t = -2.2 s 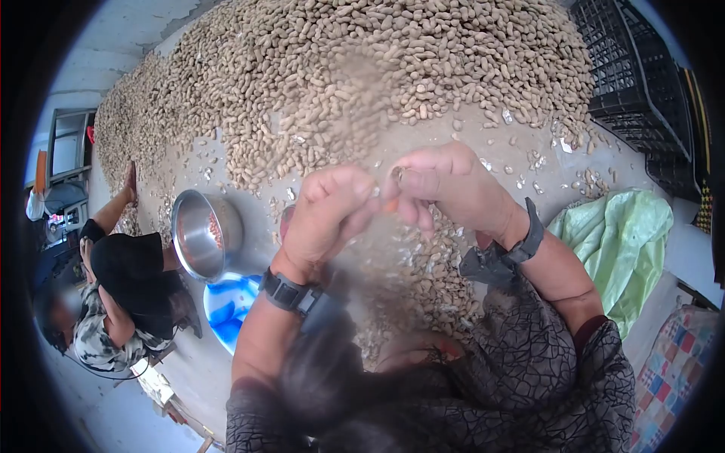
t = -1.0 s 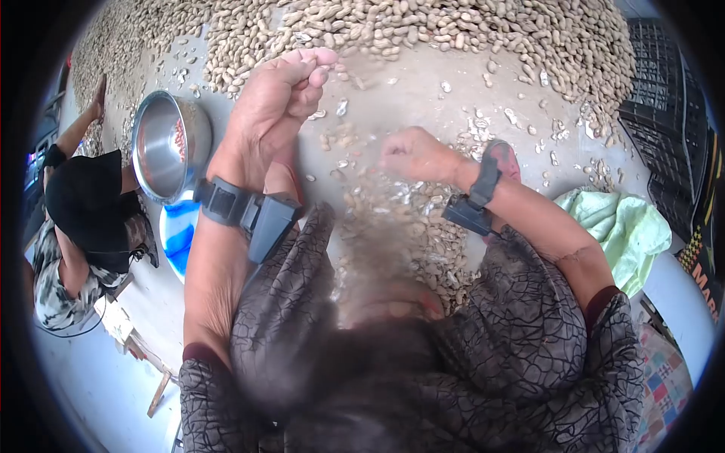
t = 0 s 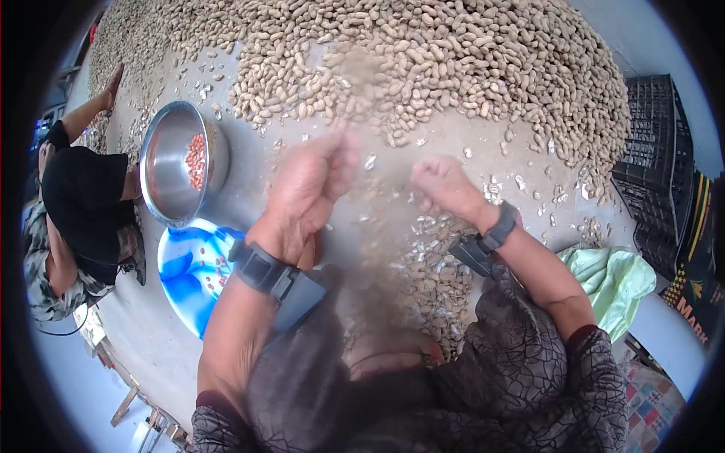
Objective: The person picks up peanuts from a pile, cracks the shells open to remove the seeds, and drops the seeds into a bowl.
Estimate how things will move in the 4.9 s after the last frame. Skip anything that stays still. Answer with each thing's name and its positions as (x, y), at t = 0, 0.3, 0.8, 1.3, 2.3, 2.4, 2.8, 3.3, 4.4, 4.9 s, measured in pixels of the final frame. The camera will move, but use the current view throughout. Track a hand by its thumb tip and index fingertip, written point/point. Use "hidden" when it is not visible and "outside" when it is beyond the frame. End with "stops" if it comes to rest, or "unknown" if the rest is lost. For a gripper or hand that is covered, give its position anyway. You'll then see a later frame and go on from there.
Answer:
peanut pod: hidden (452, 149) (511, 174) (497, 158) (532, 163) (537, 167) (546, 170) (533, 169) (536, 192) (520, 203)
left hand: (337, 132)/(355, 145) (425, 130)/(444, 152) (499, 181)/(500, 164) (481, 159)/(491, 161) (531, 169)/(529, 196) (538, 175)/(533, 200) (549, 183)/(545, 196) (532, 167)/(519, 181) (532, 190)/(530, 201) (514, 197)/(514, 210)
right hand: (411, 177)/(415, 183) (462, 151)/(456, 154) (533, 152)/(502, 150) (515, 172)/(495, 153) (542, 169)/(533, 173) (549, 169)/(540, 178) (550, 158)/(541, 164) (539, 193)/(543, 169) (538, 200)/(549, 202) (519, 213)/(528, 208)

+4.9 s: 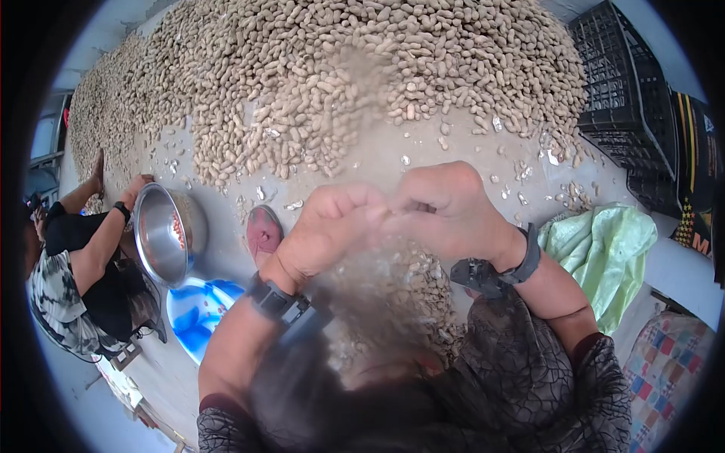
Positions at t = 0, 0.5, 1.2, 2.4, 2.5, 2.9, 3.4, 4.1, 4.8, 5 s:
peanut pod: (391, 211) (381, 189) (366, 209) hidden hidden hidden hidden hidden hidden hidden
peanut pod: hidden hidden hidden (402, 147) (384, 156) (380, 174) (373, 180) (369, 184) (371, 184) (361, 180)
left hand: (379, 208)/(391, 218) (376, 195)/(385, 186) (373, 216)/(385, 209) (336, 175)/(350, 171) (349, 177)/(361, 169) (369, 171)/(384, 167) (360, 172)/(369, 174) (368, 191)/(383, 174) (363, 180)/(378, 168) (348, 174)/(361, 169)
right hand: (392, 221)/(399, 214) (386, 199)/(381, 187) (377, 206)/(388, 205) (405, 144)/(403, 143) (388, 155)/(385, 154) (384, 179)/(380, 169) (383, 181)/(380, 167) (379, 192)/(367, 162) (377, 186)/(364, 174) (377, 192)/(367, 173)

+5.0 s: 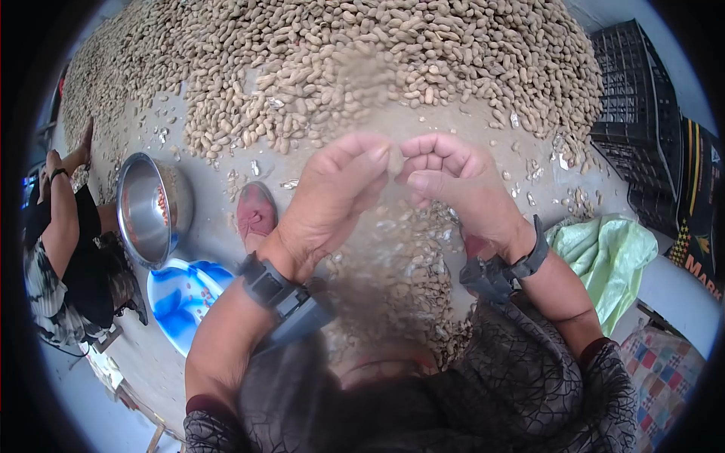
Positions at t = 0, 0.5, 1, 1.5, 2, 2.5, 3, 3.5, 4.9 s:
peanut pod: (394, 161) (401, 170) (407, 169) (412, 172) (398, 172) (377, 147) (372, 154) (356, 168) hidden
left hand: (381, 151)/(394, 148) (387, 162)/(395, 162) (407, 174)/(423, 157) (414, 200)/(427, 167) (393, 168)/(412, 176) (368, 141)/(396, 156) (359, 143)/(376, 162) (350, 155)/(365, 175) (300, 188)/(317, 172)
right hand: (413, 176)/(399, 153) (415, 181)/(407, 159) (401, 191)/(383, 154) (403, 179)/(384, 179) (389, 179)/(384, 172) (390, 156)/(385, 163) (386, 168)/(383, 151) (353, 210)/(363, 192) (349, 196)/(343, 180)

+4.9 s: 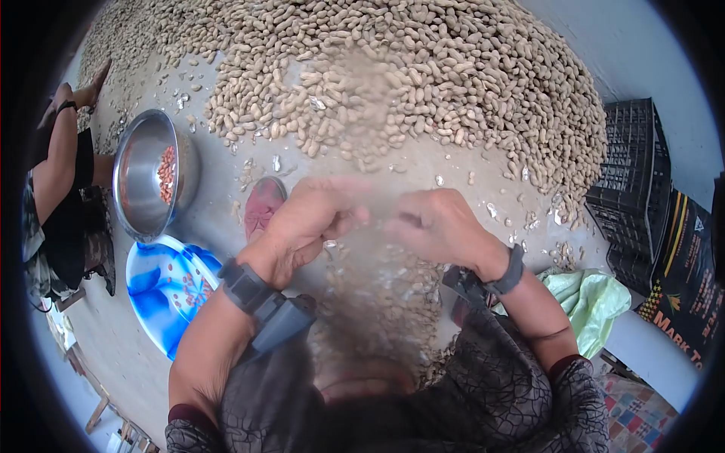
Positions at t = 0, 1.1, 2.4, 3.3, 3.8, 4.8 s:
handful of peanut pods: hidden (423, 163) hidden outside hidden hidden
left hand: (356, 198)/(373, 187) (351, 185)/(379, 161) unknown
right hand: (400, 217)/(396, 201) (427, 161)/(413, 145) unknown

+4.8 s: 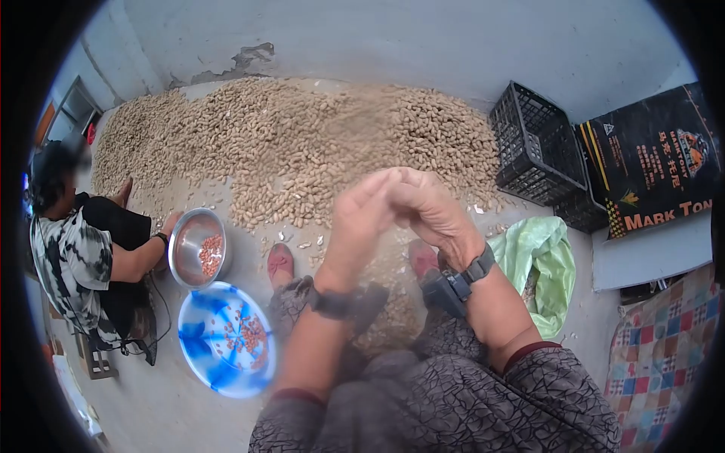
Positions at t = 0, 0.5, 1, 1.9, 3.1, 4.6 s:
peanut pod: hidden (394, 178) hidden hidden (366, 191) (361, 191)
left hand: (391, 186)/(405, 170) (370, 187)/(395, 201) (373, 186)/(387, 179) (357, 184)/(372, 177) (351, 180)/(364, 192) (341, 184)/(353, 187)
right hand: (392, 173)/(380, 188) (380, 182)/(385, 195) (383, 183)/(380, 199) (375, 183)/(366, 194) (377, 181)/(374, 189) (360, 200)/(366, 201)

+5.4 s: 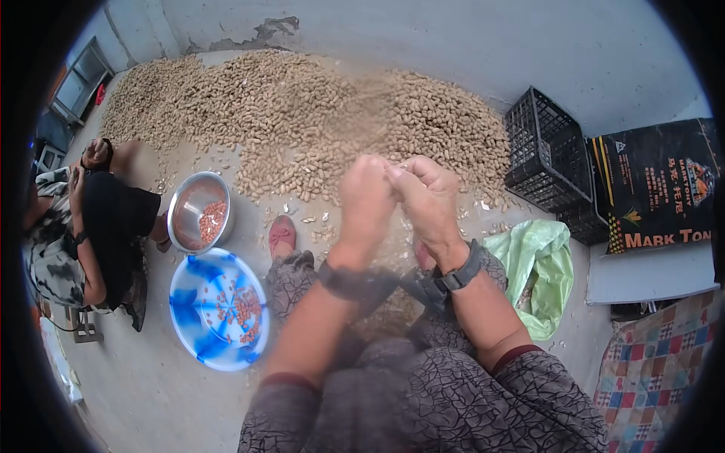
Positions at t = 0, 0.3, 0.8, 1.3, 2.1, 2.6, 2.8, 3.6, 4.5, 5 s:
handful of peanut pods: hidden hidden hidden hidden hidden (416, 198) (428, 189) hidden hidden hidden
peanut pod: hidden hidden hidden hidden hidden hidden (404, 174) (417, 167) (430, 183) hidden
left hand: (379, 157)/(389, 168) (379, 159)/(386, 171) (380, 159)/(398, 175) (389, 165)/(400, 167) (372, 160)/(386, 158) (409, 182)/(417, 187) (394, 166)/(398, 186) (406, 168)/(414, 156) (429, 189)/(444, 187) (431, 195)/(441, 189)
right hand: (392, 171)/(395, 182) (394, 173)/(389, 180) (394, 176)/(395, 177) (409, 168)/(402, 170) (425, 148)/(405, 167) (417, 158)/(400, 191) (434, 151)/(408, 180) (428, 167)/(420, 181) (415, 189)/(405, 173) (425, 178)/(407, 176)

